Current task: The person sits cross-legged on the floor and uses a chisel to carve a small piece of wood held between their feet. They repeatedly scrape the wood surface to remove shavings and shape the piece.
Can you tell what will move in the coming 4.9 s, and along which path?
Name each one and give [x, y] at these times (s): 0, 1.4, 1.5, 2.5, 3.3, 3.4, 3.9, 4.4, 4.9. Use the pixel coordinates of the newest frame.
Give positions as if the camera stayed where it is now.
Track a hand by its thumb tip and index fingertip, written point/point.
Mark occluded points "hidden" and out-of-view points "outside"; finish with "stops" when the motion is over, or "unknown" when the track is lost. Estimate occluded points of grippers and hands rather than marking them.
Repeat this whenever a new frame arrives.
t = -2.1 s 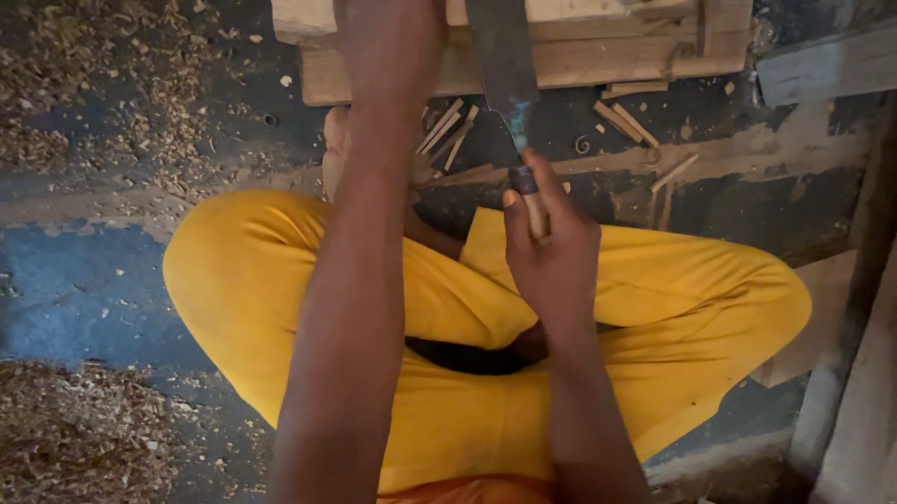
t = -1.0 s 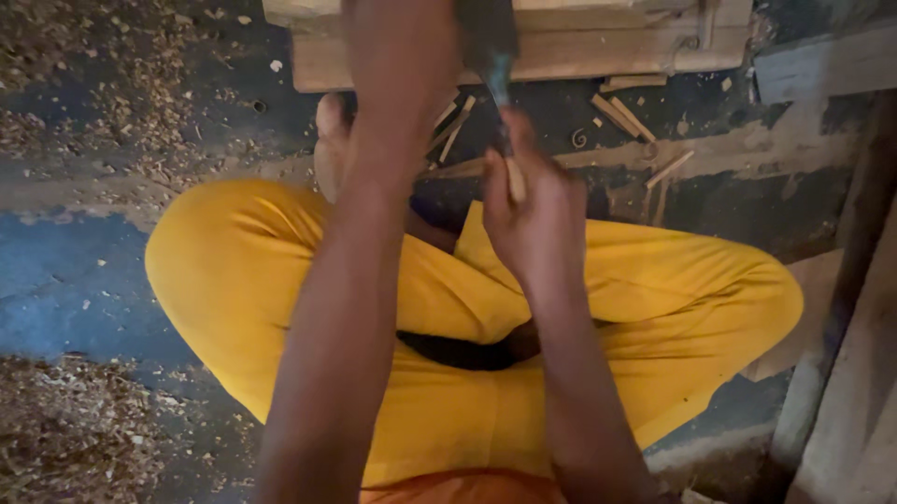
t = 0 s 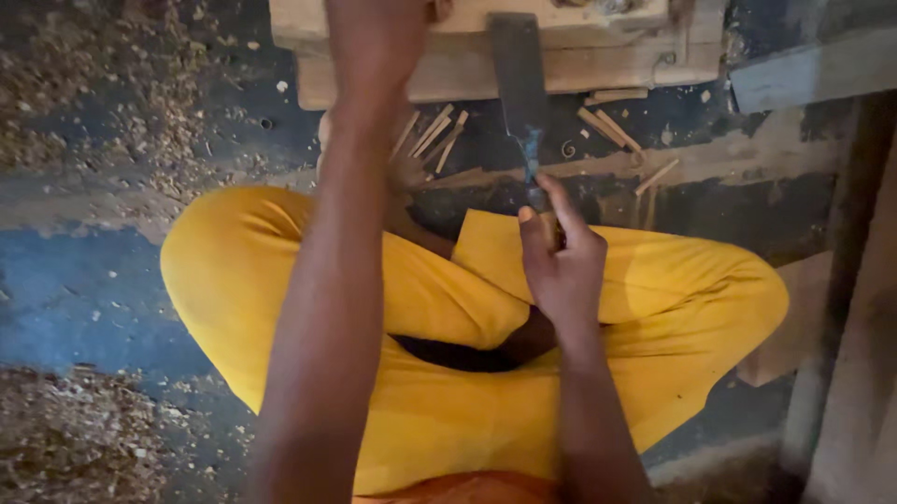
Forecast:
wide chisel with wooden handle: [530, 147] [533, 204] [528, 215] [668, 222] [653, 218] [654, 220] [654, 219] [646, 219] [639, 217]
bunch of thin wooden pegs: [433, 137] [433, 137] [433, 137] [436, 135] [473, 140] [485, 158] [505, 165] [467, 175] [471, 175]
left hand: outside [467, 55]/[450, 21] [469, 52]/[447, 19] [439, 178]/[424, 97] [484, 152]/[473, 105] [486, 140]/[481, 104] [492, 137]/[507, 114] [468, 107]/[483, 137] [474, 111]/[483, 115]
right hand: [525, 214]/[539, 180] [541, 268]/[542, 218] [535, 279]/[531, 226] [653, 269]/[668, 229] [637, 277]/[649, 236] [640, 275]/[650, 234] [642, 273]/[646, 234] [636, 271]/[641, 233] [630, 270]/[637, 230]

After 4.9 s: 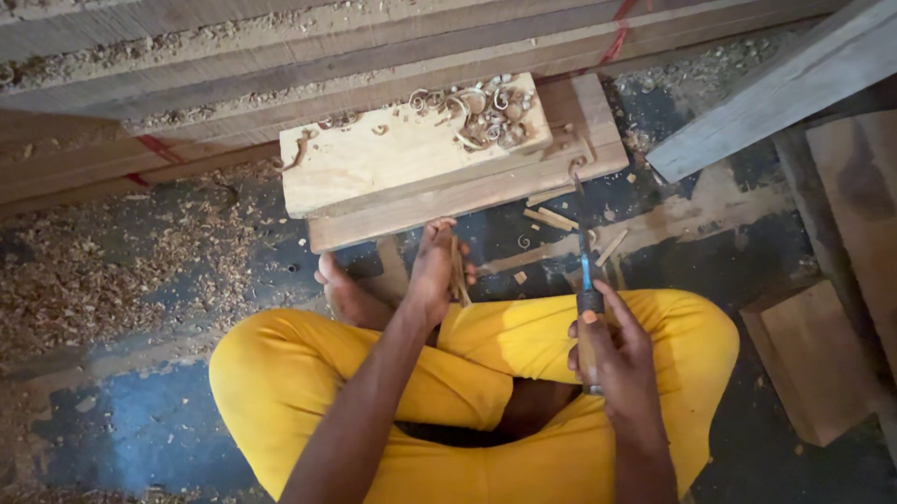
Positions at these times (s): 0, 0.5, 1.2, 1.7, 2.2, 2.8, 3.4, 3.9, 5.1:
wide chisel with wooden handle: [586, 272] [585, 274] [583, 271] [586, 270] [588, 271] [578, 276] [575, 272] [580, 265] [603, 262]
bunch of thin wooden pegs: [457, 270] [456, 267] [430, 240] hidden hidden [439, 262] [440, 266] hidden [420, 259]
left hand: [444, 225]/[455, 226] [444, 230]/[461, 237] [445, 242]/[440, 225] [425, 255]/[437, 230] [426, 257]/[438, 232] [437, 225]/[445, 225] [439, 245]/[436, 232] [437, 262]/[429, 229] [548, 207]/[549, 195]
right hand: [587, 316]/[594, 284] [585, 317]/[593, 283] [584, 314]/[590, 282] [585, 315]/[594, 283] [588, 313]/[596, 283] [581, 319]/[585, 291] [578, 315]/[582, 287] [584, 312]/[587, 282] [604, 304]/[606, 280]

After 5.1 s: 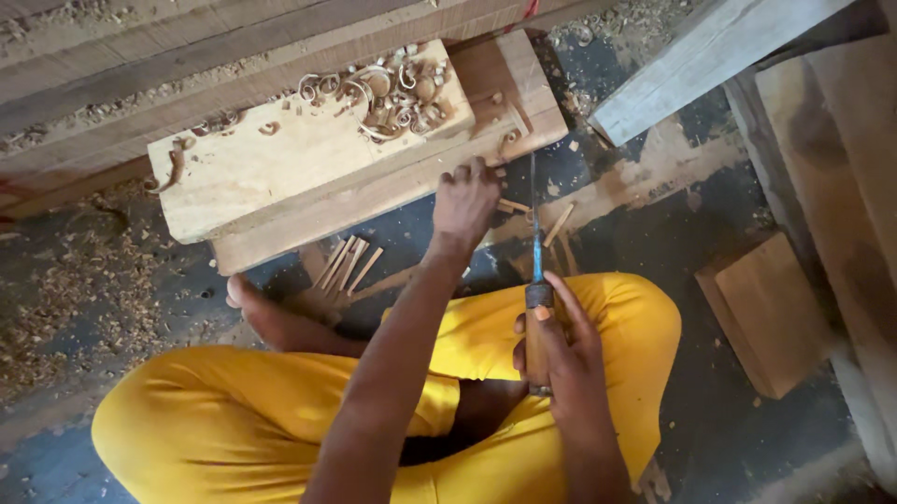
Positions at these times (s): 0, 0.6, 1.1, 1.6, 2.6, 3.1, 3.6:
wide chisel with wooden handle: [537, 260] [528, 268] [521, 271] [510, 267] [512, 268] [510, 264] [356, 243]
small flat wooden stick: hidden [385, 207] [312, 204] [155, 165] [232, 155] [249, 162] hidden
left hand: [483, 190]/[483, 176] [385, 226]/[364, 170] [303, 202]/[271, 170] [204, 176]/[203, 191] [245, 163]/[229, 162] [232, 198]/[213, 163] [246, 176]/[246, 167]
right hand: [539, 312]/[544, 277] [528, 318]/[537, 279] [519, 319]/[533, 279] [513, 318]/[522, 280] [514, 317]/[524, 279] [509, 317]/[525, 277] [380, 311]/[382, 266]

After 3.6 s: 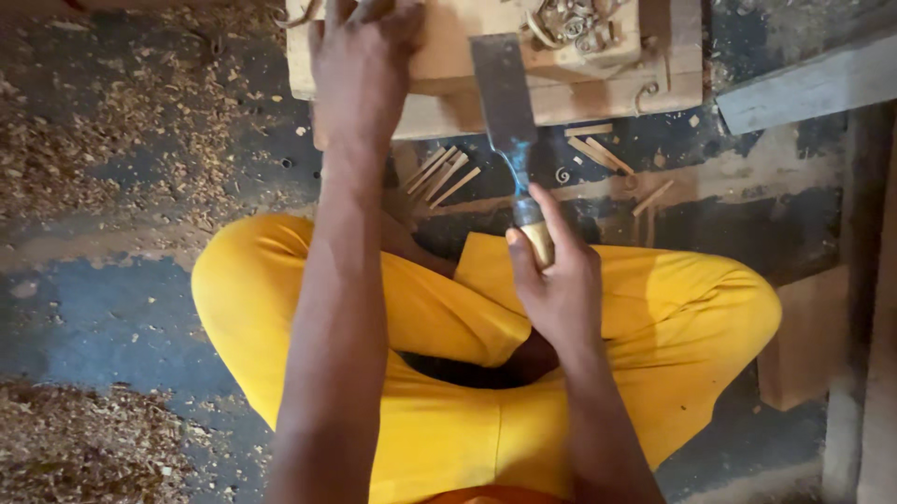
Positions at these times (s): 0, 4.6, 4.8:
wide chisel with wooden handle: [517, 157] [473, 150] [453, 116]
left hand: [410, 36]/[415, 25] [443, 76]/[439, 78] [519, 137]/[545, 129]
right hand: [516, 237]/[537, 190] [475, 210]/[481, 167] [475, 211]/[479, 186]

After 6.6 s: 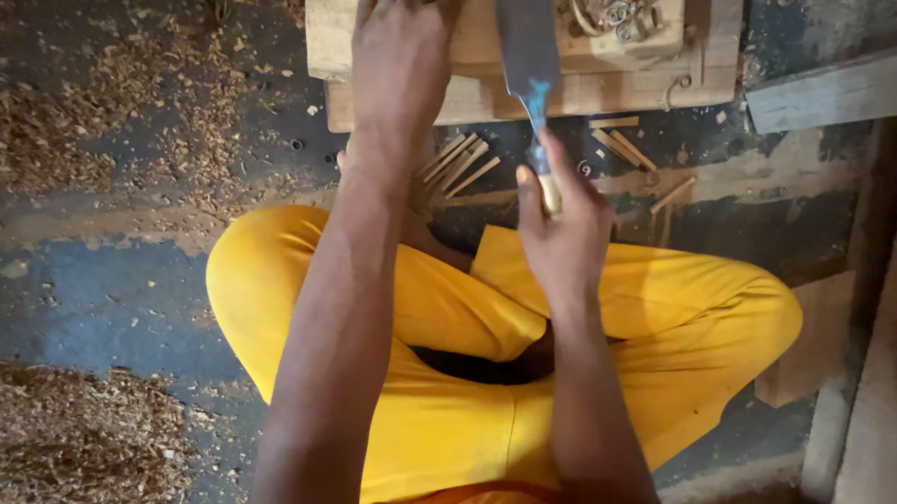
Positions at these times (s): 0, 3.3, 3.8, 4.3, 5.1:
wide chisel with wooden handle: [535, 101] [500, 145] [500, 149] [489, 145] [505, 75]
right hand: [528, 172]/[544, 130] [492, 216]/[508, 168] [493, 218]/[508, 170] [487, 211]/[497, 163] [491, 136]/[514, 89]

